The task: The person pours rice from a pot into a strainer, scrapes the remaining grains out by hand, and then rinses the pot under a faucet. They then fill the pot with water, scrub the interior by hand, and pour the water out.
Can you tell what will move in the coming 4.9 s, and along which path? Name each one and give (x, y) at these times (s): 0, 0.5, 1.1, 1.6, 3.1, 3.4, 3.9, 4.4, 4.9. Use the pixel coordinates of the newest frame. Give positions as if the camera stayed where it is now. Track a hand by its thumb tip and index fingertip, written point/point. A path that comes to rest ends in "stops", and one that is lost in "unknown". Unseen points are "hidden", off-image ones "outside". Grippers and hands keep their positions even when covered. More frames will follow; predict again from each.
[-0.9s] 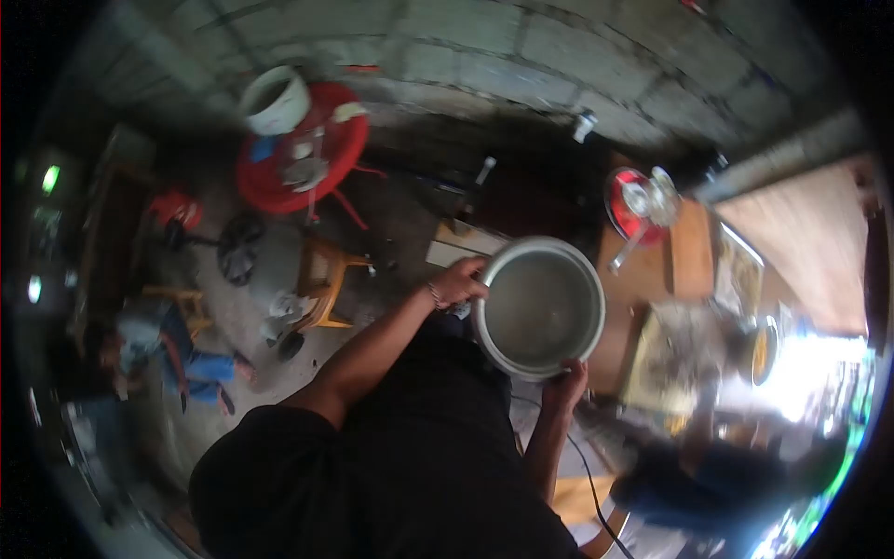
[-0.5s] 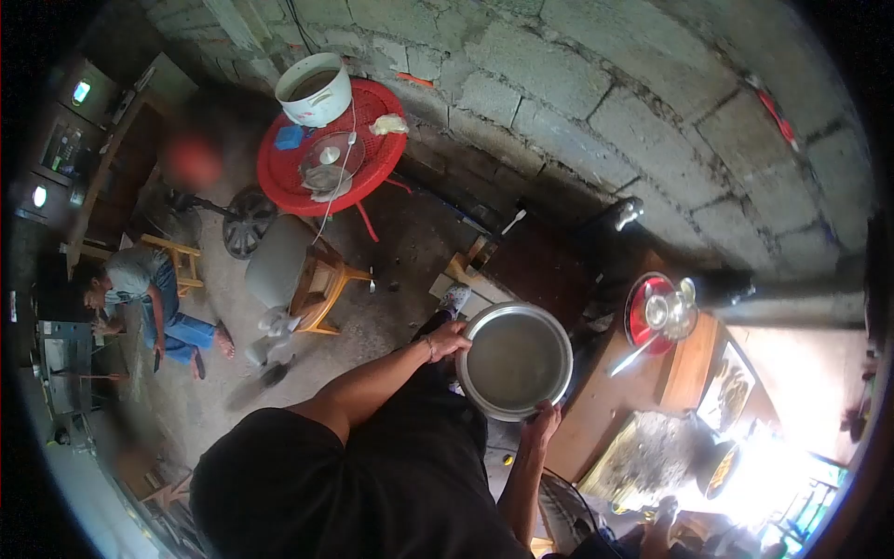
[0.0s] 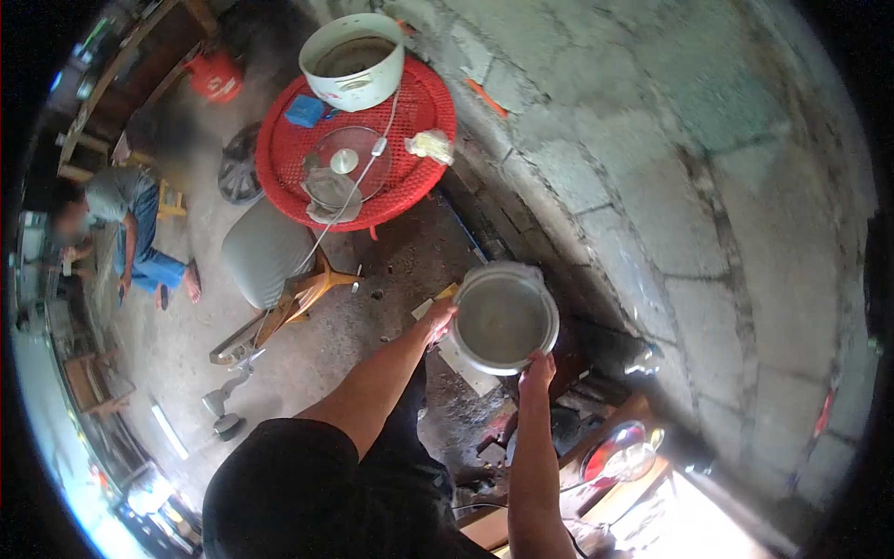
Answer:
metal pot: (503, 319) (501, 256) (499, 360) (492, 294) (494, 316) (487, 248) (514, 332) (501, 355) (508, 272)
left hand: (457, 311)/(460, 306) (462, 253)/(467, 241) (466, 355)/(471, 343) (459, 279)/(467, 282) (456, 304)/(466, 305) (443, 237)/(455, 237) (483, 321)/(485, 321) (466, 338)/(472, 342) (464, 259)/(478, 264)
right hand: (533, 353)/(536, 350) (527, 295)/(529, 282) (518, 394)/(524, 384) (517, 309)/(519, 307) (513, 316)/(511, 319) (507, 257)/(504, 259) (534, 368)/(535, 359) (528, 350)/(519, 355) (531, 280)/(519, 285)

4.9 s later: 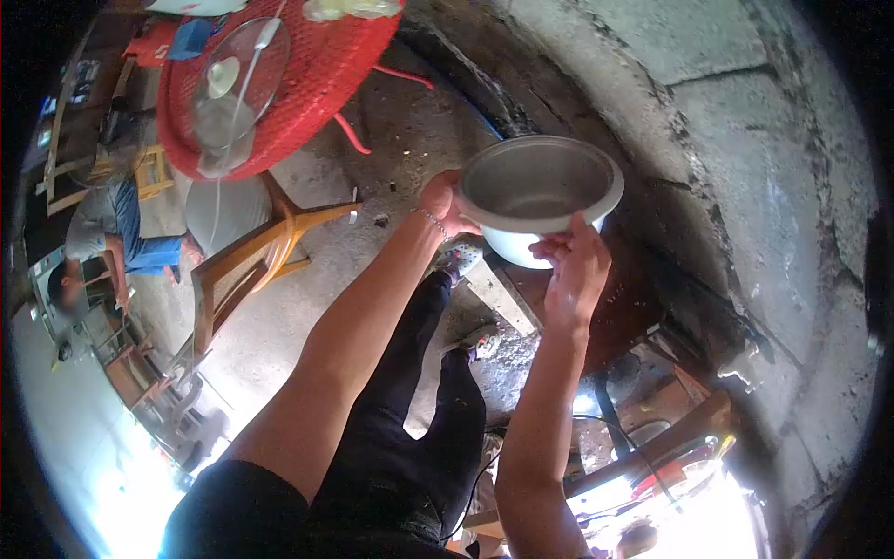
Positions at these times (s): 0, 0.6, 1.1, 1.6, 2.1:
metal pot: (539, 196) (610, 322) (642, 359) (647, 367) (653, 371)
left hand: (463, 174)/(489, 178) (577, 307)/(574, 292) (653, 340)/(651, 330) (671, 344)/(657, 329) (645, 339)/(645, 337)
right hand: (583, 219)/(560, 227) (735, 400)/(737, 396) (756, 373)/(753, 367) (680, 371)/(668, 353) (672, 321)/(663, 309)

